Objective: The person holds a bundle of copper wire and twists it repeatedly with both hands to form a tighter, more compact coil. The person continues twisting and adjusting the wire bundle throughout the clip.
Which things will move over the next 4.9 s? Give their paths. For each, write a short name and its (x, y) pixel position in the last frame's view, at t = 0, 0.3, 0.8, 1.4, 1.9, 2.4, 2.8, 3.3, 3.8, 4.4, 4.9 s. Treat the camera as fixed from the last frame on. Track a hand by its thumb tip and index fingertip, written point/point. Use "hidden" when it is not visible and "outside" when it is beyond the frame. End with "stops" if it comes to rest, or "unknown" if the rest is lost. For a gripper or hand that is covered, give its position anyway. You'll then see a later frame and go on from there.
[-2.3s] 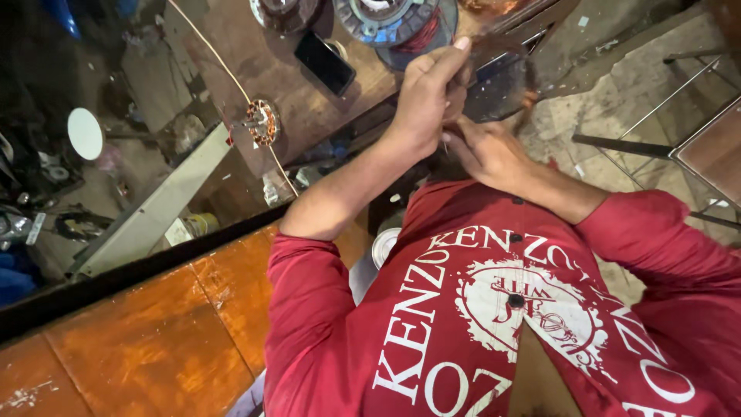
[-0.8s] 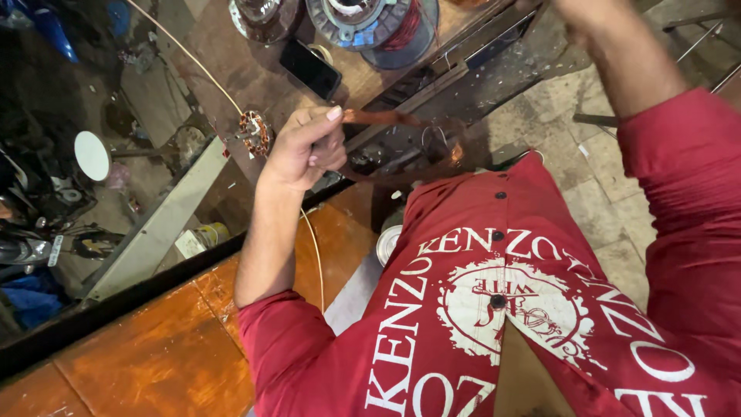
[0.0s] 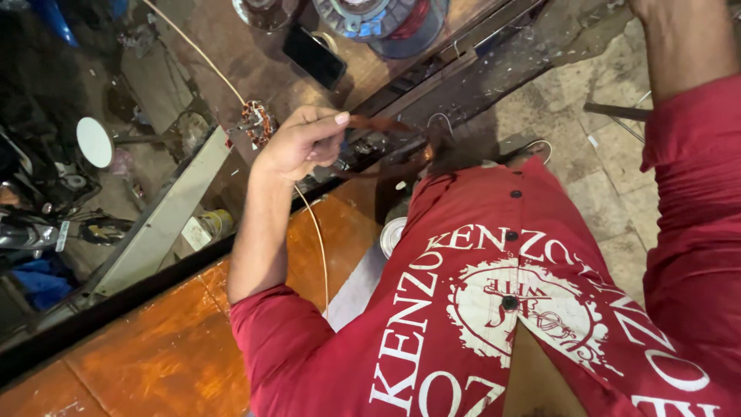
copper wire coil: (380, 146) (381, 148) (399, 141) (432, 139) (423, 127) (434, 105) (442, 99) (488, 76) (536, 90) (533, 162) (603, 180)
left hand: (338, 114)/(324, 139) (319, 114)/(305, 143) (313, 105)/(304, 137) (349, 95)/(335, 130) (325, 83)/(315, 120) (327, 50)/(325, 98) (335, 34)/(336, 81) (305, 13)/(323, 73) (326, 22)/(363, 69) (284, 141)/(338, 173) (393, 199)/(381, 181)

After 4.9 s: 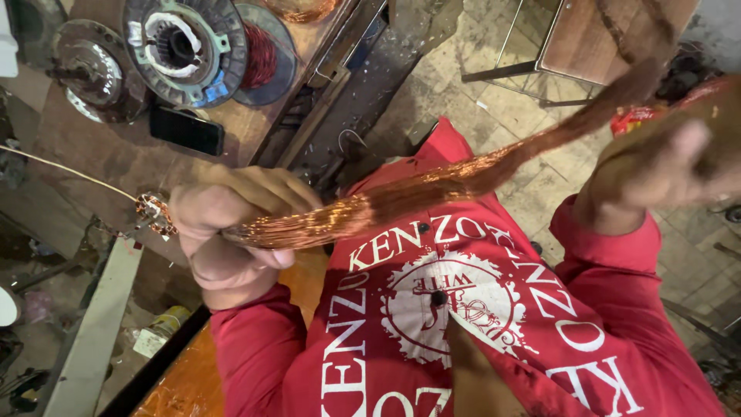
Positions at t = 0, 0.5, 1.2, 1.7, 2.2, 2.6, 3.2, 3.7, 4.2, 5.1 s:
copper wire coil: (446, 180) (442, 166) (321, 143) (203, 142) (170, 111) (169, 164) stops
copper wire coil: (303, 7) (303, 7) (303, 7) (303, 7) (303, 7) (303, 7) (303, 7) outside outside (380, 29)
left hand: (274, 259)/(265, 241) (285, 239)/(287, 240) (271, 153)/(277, 152) (198, 121)/(192, 116) (192, 106)/(173, 108) (206, 170)/(176, 176) (333, 105)/(298, 101) (343, 115)/(322, 112) (404, 64)/(405, 54) (373, 36)/(394, 39)
right hand: (659, 131)/outside (587, 175)/(727, 199) (430, 80)/(424, 66) (329, 108)/(324, 101) (282, 111)/(278, 80) outside outside outside outside (546, 4)/outside

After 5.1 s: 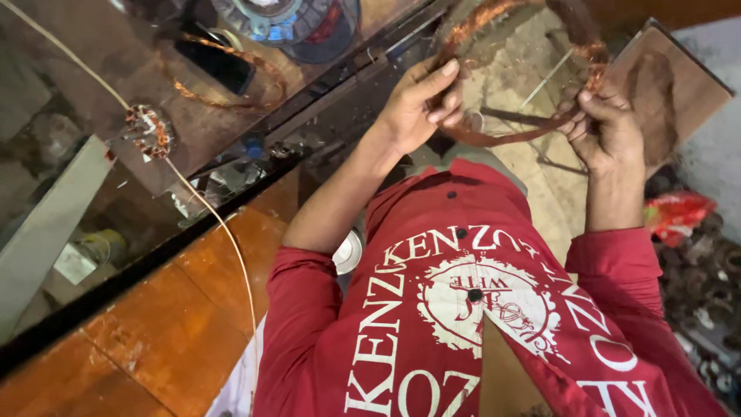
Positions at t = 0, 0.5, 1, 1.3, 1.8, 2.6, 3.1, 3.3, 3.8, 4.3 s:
copper wire coil: (521, 67) (423, 63) (426, 89) (425, 94) (434, 108) (433, 114) (438, 116) (437, 111) (434, 112) (439, 98)
left hand: (448, 66)/(465, 76) (402, 108)/(423, 108) (392, 130)/(407, 153) (394, 147)/(412, 151) (381, 160)/(389, 180) (363, 142)/(378, 167) (375, 139)/(394, 163) (365, 139)/(386, 166) (349, 153)/(370, 177) (378, 147)/(395, 172)
right hand: (585, 94)/(583, 86) (502, 114)/(519, 82) (436, 128)/(439, 120) (473, 129)/(473, 106) (458, 154)/(456, 154) (522, 110)/(529, 73) (465, 125)/(480, 100) (492, 112)/(496, 95) (548, 77)/(558, 65) (462, 146)/(479, 119)

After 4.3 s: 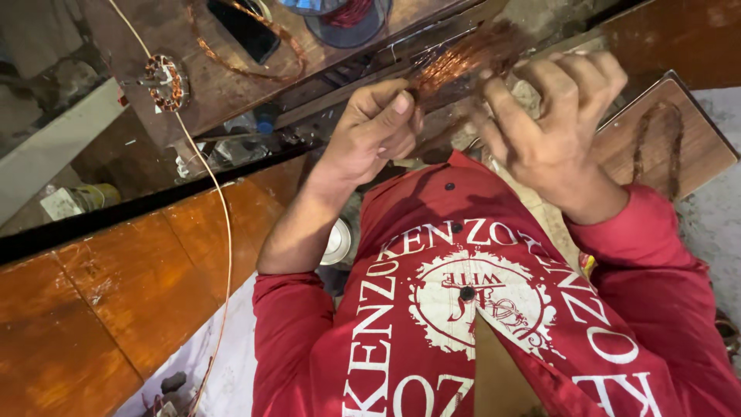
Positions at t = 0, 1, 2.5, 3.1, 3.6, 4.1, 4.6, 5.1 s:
copper wire coil: (463, 75) (452, 95) (459, 47) (441, 90) (475, 65) (516, 44) (516, 59) (579, 56)
left hand: (400, 95)/(411, 126) (435, 106)/(442, 116) (361, 46)/(386, 68) (347, 72)/(365, 101) (451, 109)/(453, 133) (493, 146)/(487, 144) (489, 124)/(491, 126) (497, 90)/(512, 67)
right hand: (479, 116)/(500, 87) (446, 82)/(440, 32) (401, 134)/(410, 109) (476, 142)/(468, 97) (471, 10)/outside outside (548, 93)/(571, 34) (590, 74)/(573, 80)

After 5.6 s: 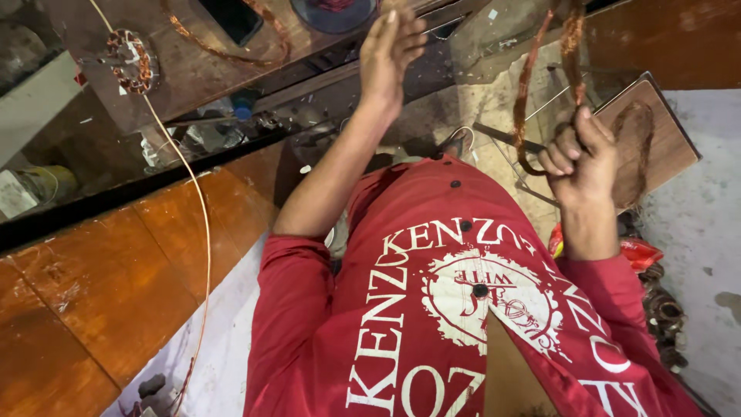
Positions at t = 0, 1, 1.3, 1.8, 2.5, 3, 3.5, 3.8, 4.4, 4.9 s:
copper wire coil: (550, 81) (558, 139) (514, 128) (485, 130) (501, 120) (493, 128) (480, 134) (474, 130) (473, 60) (470, 75)
left hand: (395, 20)/(412, 20) (540, 112)/(538, 100) (499, 151)/(490, 142) (483, 162)/(470, 158) (482, 164)/(476, 150) (481, 172)/(484, 148) (435, 117)/(490, 144) (432, 100)/(495, 133) (433, 103)/(478, 62) (442, 66)/(473, 36)
right hand: (588, 110)/(566, 122) (530, 178)/(531, 168) (551, 159)/(556, 140) (502, 118)/(496, 101) (549, 88)/(546, 85) (517, 129)/(512, 115) (501, 128)/(498, 117) (493, 121)/(490, 98) (481, 108)/(497, 98) (470, 171)/(474, 164)

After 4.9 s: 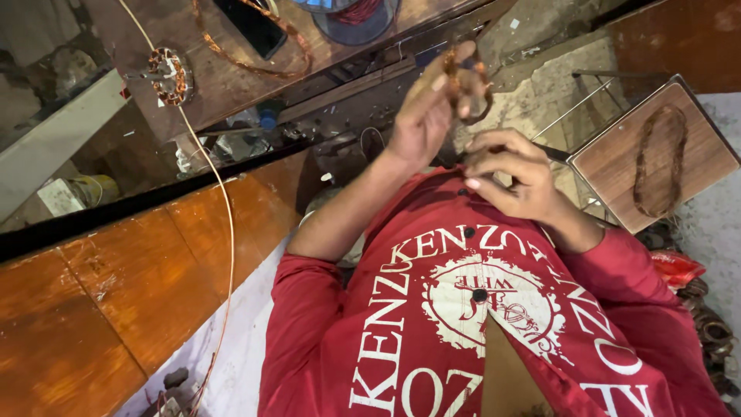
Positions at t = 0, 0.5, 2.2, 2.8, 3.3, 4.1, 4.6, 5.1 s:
copper wire coil: (468, 85) (462, 45) (508, 122) (473, 146) (497, 145) (520, 145) (539, 125) (534, 129)
left hand: (437, 78)/(470, 47) (373, 54)/(395, 53) (429, 121)/(452, 111) (466, 171)/(451, 156) (460, 150)/(466, 157) (462, 157)/(476, 156) (474, 162)/(486, 153) (473, 161)/(484, 152)
right hand: (472, 179)/(475, 171) (662, 100)/(657, 99) unknown

